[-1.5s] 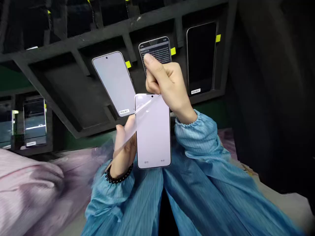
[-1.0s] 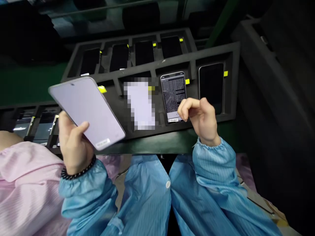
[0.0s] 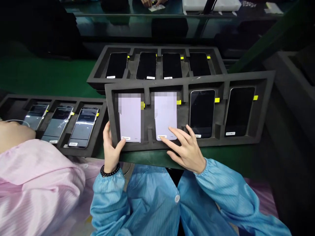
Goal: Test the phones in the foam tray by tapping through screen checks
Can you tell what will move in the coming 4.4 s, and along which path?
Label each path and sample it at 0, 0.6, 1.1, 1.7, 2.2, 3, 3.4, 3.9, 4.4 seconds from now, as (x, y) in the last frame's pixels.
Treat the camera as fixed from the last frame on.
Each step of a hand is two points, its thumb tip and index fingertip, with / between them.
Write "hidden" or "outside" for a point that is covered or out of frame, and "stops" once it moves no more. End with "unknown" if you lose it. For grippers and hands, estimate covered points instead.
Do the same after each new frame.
left hand: (126, 137)/(109, 122) (123, 136)/(108, 122) (120, 137)/(107, 122) (124, 136)/(108, 122) (124, 136)/(108, 122) (117, 137)/(108, 122) (116, 135)/(108, 122) (110, 131)/(98, 120) (106, 133)/(99, 120)

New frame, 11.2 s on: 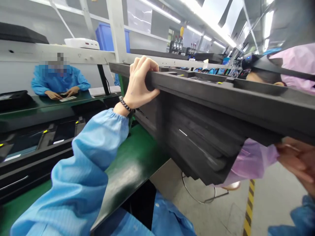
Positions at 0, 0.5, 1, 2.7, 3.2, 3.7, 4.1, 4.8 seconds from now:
black foam tray with three phones: (221, 92) (99, 169) (59, 222) (86, 145) stops
left hand: (157, 82)/(155, 74) (23, 219)/(48, 201) outside (85, 147)/(68, 132) unknown

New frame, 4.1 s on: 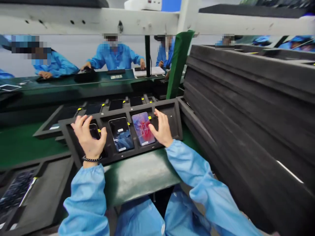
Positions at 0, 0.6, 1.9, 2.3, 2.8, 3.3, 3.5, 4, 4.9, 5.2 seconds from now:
left hand: (105, 130)/(92, 117) (118, 137)/(109, 120) (119, 141)/(119, 128) (116, 139)/(114, 125) unknown
right hand: (150, 126)/(153, 112) (149, 135)/(144, 130) (146, 128)/(141, 121) (146, 127)/(142, 117) (151, 126)/(148, 116) (146, 125)/(141, 118) (141, 126)/(136, 120) (143, 125)/(139, 116) (146, 131)/(140, 126) (142, 134)/(136, 128)

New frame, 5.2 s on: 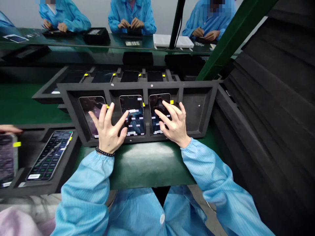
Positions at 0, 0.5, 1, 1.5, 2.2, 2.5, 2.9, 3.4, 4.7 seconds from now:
left hand: (127, 127)/(128, 113) (119, 132)/(125, 119) (121, 133)/(126, 122) (128, 127)/(122, 111) (123, 131)/(109, 111) (116, 131)/(104, 111) (129, 130)/(128, 113) (150, 131)/(157, 120) (159, 133)/(157, 110)
right hand: (159, 120)/(153, 111) (142, 115)/(138, 100) (145, 127)/(138, 119) (142, 133)/(135, 127) (140, 139)/(136, 137) (132, 142)/(127, 137) (171, 123)/(162, 119) (168, 123)/(163, 119) (160, 130)/(162, 110)

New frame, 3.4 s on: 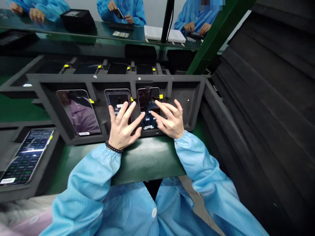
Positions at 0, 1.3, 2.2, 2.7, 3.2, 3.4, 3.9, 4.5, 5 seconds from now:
left hand: (139, 126)/(146, 114) (149, 127)/(146, 104) (150, 120)/(137, 94) (129, 117)/(113, 91) (76, 106)/(55, 84) (66, 106)/(43, 85) (60, 105)/(36, 87) (57, 105)/(31, 87) (56, 104)/(29, 88)
right hand: (158, 117)/(152, 113) (150, 124)/(151, 104) (156, 125)/(158, 103) (160, 120)/(164, 101) (122, 111)/(117, 101) (111, 105)/(103, 94) (111, 109)/(105, 99) (117, 137)/(112, 132) (117, 105)/(112, 96)

